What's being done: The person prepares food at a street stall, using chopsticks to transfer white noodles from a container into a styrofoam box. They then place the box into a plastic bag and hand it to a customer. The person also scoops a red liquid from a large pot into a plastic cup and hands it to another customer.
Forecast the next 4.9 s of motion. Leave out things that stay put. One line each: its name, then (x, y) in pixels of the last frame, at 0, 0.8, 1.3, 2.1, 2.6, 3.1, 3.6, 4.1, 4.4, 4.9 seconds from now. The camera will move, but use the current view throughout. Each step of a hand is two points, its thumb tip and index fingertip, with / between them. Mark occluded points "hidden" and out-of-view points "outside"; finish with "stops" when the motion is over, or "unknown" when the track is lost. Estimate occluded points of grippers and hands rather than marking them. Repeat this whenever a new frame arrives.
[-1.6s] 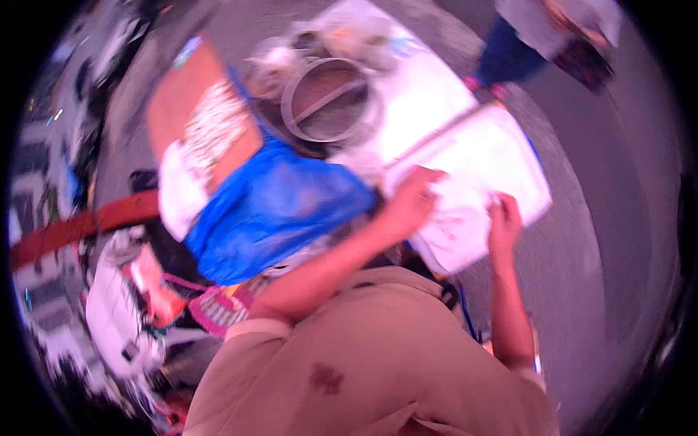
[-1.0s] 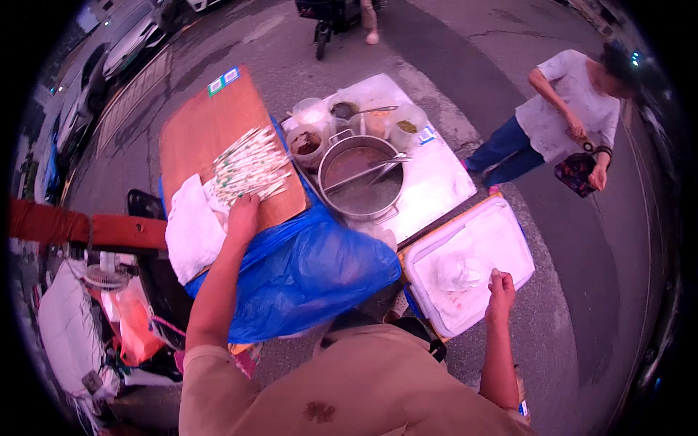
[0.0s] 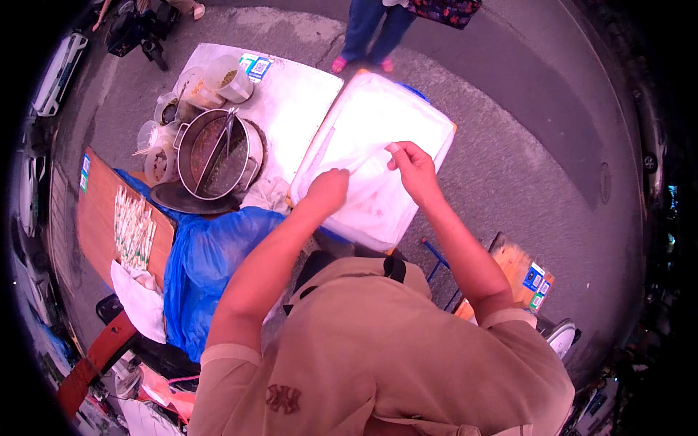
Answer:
clear plastic bag with food container: (365, 180) (371, 173) (353, 199) (365, 206) (345, 192) (353, 202) (352, 207) (358, 196) stops
wrapped disposable chopsticks: (360, 161) (369, 156) (349, 187) hidden hidden hidden hidden hidden hidden hidden
left hand: (339, 186)/(341, 181) (350, 177)/(349, 174) (312, 196)/(306, 183) (353, 182)/(354, 173) (353, 155)/(353, 152) (353, 172)/(358, 174) (318, 180)/(317, 176) (336, 167)/(332, 164) (358, 170)/(357, 159) (356, 188)/(370, 167)
right hand: (393, 147)/(387, 151) (400, 140)/(394, 146) (388, 164)/(390, 169) (363, 173)/(358, 170) (355, 190)/(352, 193) (360, 183)/(358, 180) (385, 189)/(392, 196) (390, 176)/(389, 179) (362, 174)/(361, 172) (365, 186)/(363, 179)

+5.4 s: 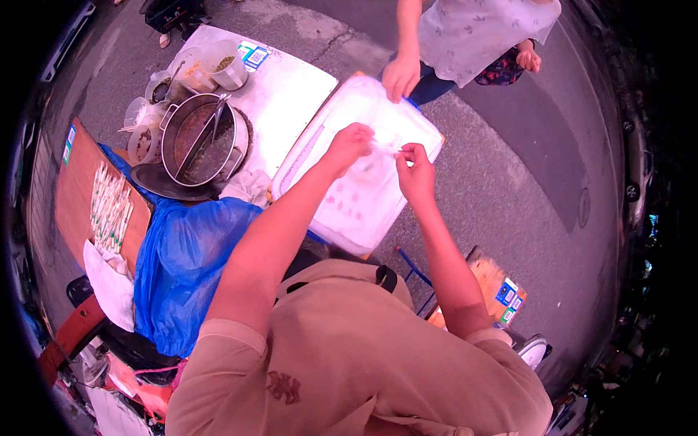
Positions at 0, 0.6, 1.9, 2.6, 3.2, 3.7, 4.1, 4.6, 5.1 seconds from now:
blue plastic cover: (188, 262) (188, 262) (125, 277) (127, 286) stops
long wooden chopsticks: hidden hidden (185, 333) (180, 254) (186, 330) (180, 313) (190, 293) (184, 281) (171, 288)
white styrofoam box: hidden hidden hidden (121, 387) (126, 369) (121, 378) (113, 381) (149, 424) (176, 381)
left hand: (368, 145)/(373, 135) (359, 156)/(356, 143) (106, 305)/(91, 296) (137, 397)/(137, 397) (130, 377)/(128, 378) (126, 390)/(125, 390) (121, 397)/(119, 396) outside/(157, 433) (177, 388)/(177, 376)
right hand: (401, 155)/(408, 149) (406, 160)/(413, 159) (191, 324)/(187, 321) (172, 254)/(182, 249) (184, 327)/(187, 322) (173, 307)/(179, 302) (185, 288)/(187, 286) (180, 275)/(180, 275) (164, 280)/(165, 282)

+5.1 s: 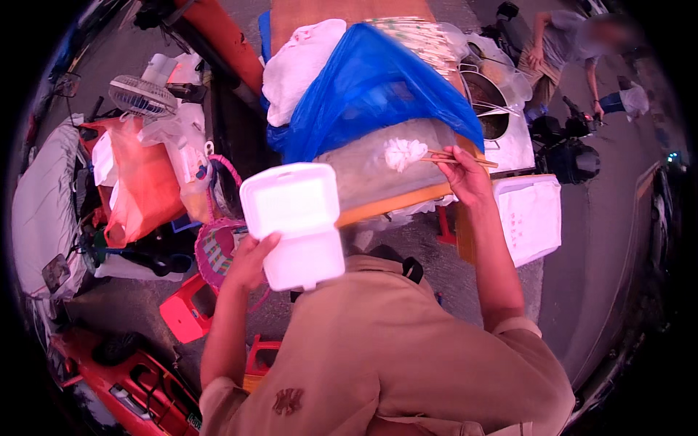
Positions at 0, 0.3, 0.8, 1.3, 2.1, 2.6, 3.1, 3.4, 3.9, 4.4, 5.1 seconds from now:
blue plastic cover: (371, 87) (371, 87) (371, 87) (371, 87) (371, 87) (371, 87) (371, 87) (371, 87) (371, 87) (392, 93) (402, 166)
long wooden chopsticks: (453, 159) (474, 159) (462, 149) (460, 159) (434, 171) (381, 161) (351, 175) (359, 176) (359, 176) (359, 176) hidden
white styrofoam box: (294, 226) (349, 148) (358, 138) (354, 143) (330, 144) (321, 171) (313, 199) (338, 205) (402, 194) (489, 217) (520, 237)
portion of white noodles: (404, 154) (417, 146) (375, 145) (360, 161) (340, 166) hidden hidden hidden hidden hidden hidden
left hand: (277, 234)/(281, 222) (333, 157)/(331, 148) (334, 135)/(352, 140) (323, 137)/(350, 141) (267, 145)/(330, 134) (292, 169)/(301, 151) (287, 188)/(300, 172) (330, 167)/(346, 166) (391, 192)/(396, 179) (382, 79)/(383, 46) (384, 243)/(389, 240)
right hand: (458, 149)/(447, 150) (482, 150)/(469, 149) (447, 142)/(437, 139) (463, 148)/(454, 149) (438, 164)/(427, 160) (381, 174)/(380, 169) (350, 179)/(350, 172) (356, 199)/(354, 186) (404, 204)/(409, 198) (491, 224)/(493, 225) (440, 211)/(439, 207)

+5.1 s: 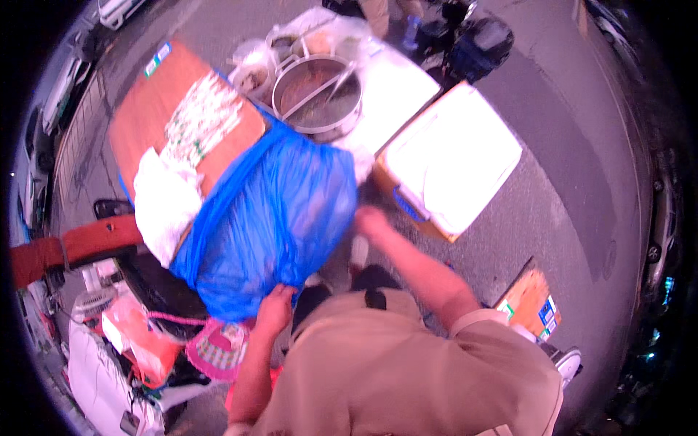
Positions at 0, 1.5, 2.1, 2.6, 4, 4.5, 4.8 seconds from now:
blue plastic cover: (273, 218) (265, 202) stops
white styrofoam box: (445, 196) (445, 196) (445, 196) (445, 196) (459, 164) (446, 172) (446, 172)
clear plastic bag: hidden (383, 271) (416, 256) (416, 229) (437, 178) (445, 185) (455, 180)
left hand: (290, 301)/(295, 294) (369, 269)/(368, 270) (404, 217)/(404, 222) (378, 199)/(379, 193) (433, 143)/(434, 147) (431, 165)/(433, 155) (434, 160)/(434, 147)
right hand: (356, 215)/(354, 212) (408, 267)/(419, 270) (440, 261)/(450, 254) (464, 221)/(455, 218) (467, 168)/(465, 158) (473, 185)/(472, 186) (492, 189)/(488, 190)

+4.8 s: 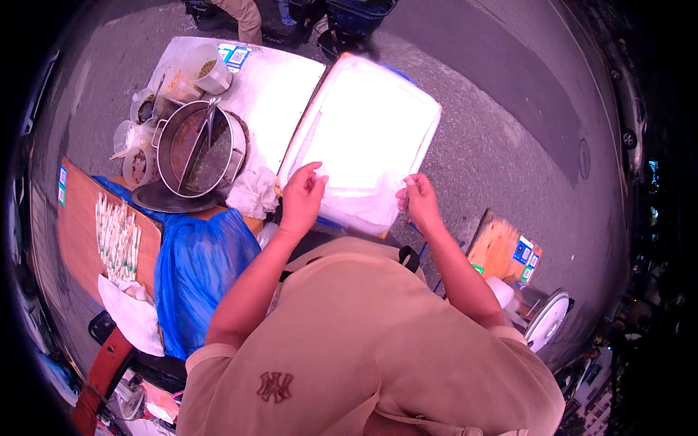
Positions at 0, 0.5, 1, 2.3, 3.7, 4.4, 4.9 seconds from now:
clear plastic bag: (358, 191) (336, 191) (341, 189) (355, 181) (344, 191) (351, 191) (361, 188)
left hand: (324, 183)/(320, 167) (282, 189)/(274, 172) (144, 257)/(141, 251) (300, 182)/(293, 160) (356, 141)/(356, 148) (322, 170)/(321, 162) (333, 166)/(332, 158)
right hand: (408, 179)/(404, 180) (393, 176)/(396, 161) (394, 164)/(396, 153) (395, 175)/(402, 159) (356, 186)/(355, 186) (379, 182)/(386, 188) (391, 174)/(389, 175)

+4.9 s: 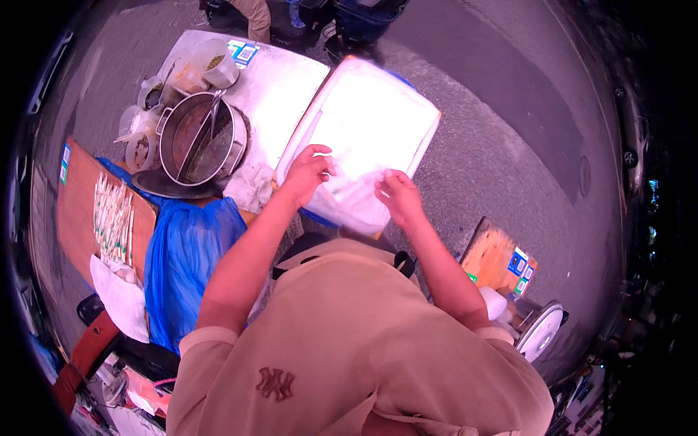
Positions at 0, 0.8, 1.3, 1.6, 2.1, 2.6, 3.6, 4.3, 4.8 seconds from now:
white styrofoam box: (354, 185) (354, 185) (354, 123) (332, 83) (288, 79) (289, 80) hidden hidden hidden
clear plastic bag: (356, 183) (368, 169) (358, 117) (330, 77) (286, 77) (289, 79) hidden hidden hidden
translucent plastic cup: hidden hidden hidden hidden hidden (481, 322) (493, 356) (495, 340) (444, 396)
left hand: (330, 160)/(330, 153) (354, 142)/(364, 148) (335, 137)/(340, 137) (308, 221)/(312, 219) (277, 268)/(281, 262) (274, 259)/(280, 255) (477, 340)/(491, 336) (488, 337)/(508, 328) (452, 394)/(459, 379)
right hand: (387, 173)/(385, 174) (373, 156)/(376, 147) (362, 102)/(365, 101) (334, 47)/(336, 50) (294, 57)/(296, 57) (295, 110)/(300, 102) (392, 365)/(391, 363) (379, 414)/(386, 415) (376, 399)/(376, 396)

